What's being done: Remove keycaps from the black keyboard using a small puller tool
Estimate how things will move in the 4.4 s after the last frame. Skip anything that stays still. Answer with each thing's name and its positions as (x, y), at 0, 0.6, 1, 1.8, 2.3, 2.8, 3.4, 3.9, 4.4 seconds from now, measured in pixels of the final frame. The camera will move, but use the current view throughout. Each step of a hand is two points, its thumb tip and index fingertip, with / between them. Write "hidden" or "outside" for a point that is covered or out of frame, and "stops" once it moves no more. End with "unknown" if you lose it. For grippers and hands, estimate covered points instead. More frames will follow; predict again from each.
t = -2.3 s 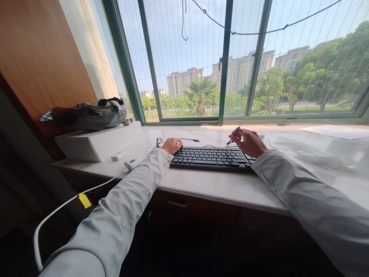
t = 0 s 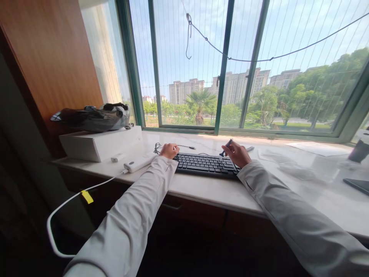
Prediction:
small blue keycap puller: (227, 148) (221, 151) (223, 150) (224, 150) (224, 151) (225, 150) (220, 154) (221, 152) (224, 152)
right hand: (223, 147)/(226, 151) (218, 150)/(220, 155) (219, 150)/(221, 154) (219, 148)/(222, 152) (219, 149)/(221, 152) (219, 147)/(222, 152) (216, 152)/(217, 156) (218, 152)/(220, 156) (220, 152)/(220, 154)

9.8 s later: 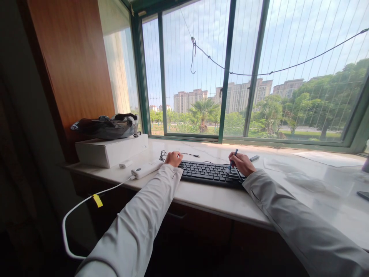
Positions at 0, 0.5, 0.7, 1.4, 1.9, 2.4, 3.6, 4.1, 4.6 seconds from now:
small blue keycap puller: (234, 158) (226, 163) (230, 161) (234, 158) (237, 156) (240, 154) (240, 154) (235, 154) (239, 153)
right hand: (231, 157)/(231, 161) (223, 162)/(223, 164) (227, 160)/(227, 164) (230, 158)/(228, 160) unknown

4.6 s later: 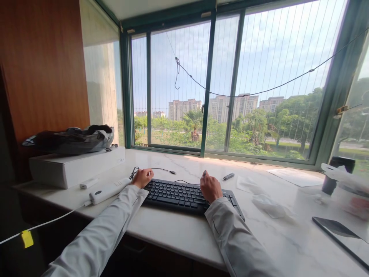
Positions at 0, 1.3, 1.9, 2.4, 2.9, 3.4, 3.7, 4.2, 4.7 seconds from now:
small blue keycap puller: (204, 176) (225, 177) (226, 180) (227, 183) stops
dark gray pen-shaped tool: (228, 176) (228, 176) (228, 176) (228, 176) (228, 176) (227, 177) (233, 171) (234, 161) (245, 167)
right hand: (204, 177)/(204, 174) (227, 176)/(225, 176) (230, 180)/(230, 182) (242, 179)/(242, 179) (228, 176)/(226, 174) (225, 177)/(226, 180) (228, 172)/(229, 174) (230, 166)/(233, 165) (236, 170)/(240, 168)

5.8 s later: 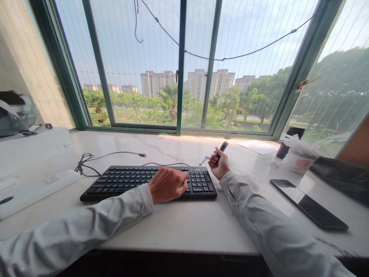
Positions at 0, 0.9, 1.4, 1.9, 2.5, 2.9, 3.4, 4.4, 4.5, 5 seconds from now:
dark gray pen-shaped tool: (221, 152) (220, 155) (218, 154) (218, 155) (212, 151) (212, 151) (218, 154) (215, 152) stops
left hand: (184, 181)/(181, 184) (190, 193)/(192, 188) stops
right hand: (217, 145)/(217, 155) (219, 149)/(218, 157) (219, 147)/(217, 157) (220, 148)/(217, 158) (209, 146)/(211, 156) stops

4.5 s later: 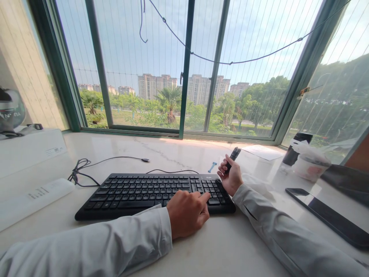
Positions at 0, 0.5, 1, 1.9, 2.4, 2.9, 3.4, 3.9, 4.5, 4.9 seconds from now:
dark gray pen-shaped tool: (232, 158) (230, 159) (229, 158) (229, 155) (230, 158) (232, 158) (236, 161) (226, 156) (224, 155) (227, 159)
right hand: (224, 154)/(227, 164) (224, 154)/(227, 163) (222, 154)/(225, 163) (219, 153)/(226, 165) (220, 156)/(226, 166) (222, 154)/(227, 166) (227, 153)/(230, 167) (218, 153)/(224, 165) (215, 153)/(223, 164) (219, 157)/(225, 165)

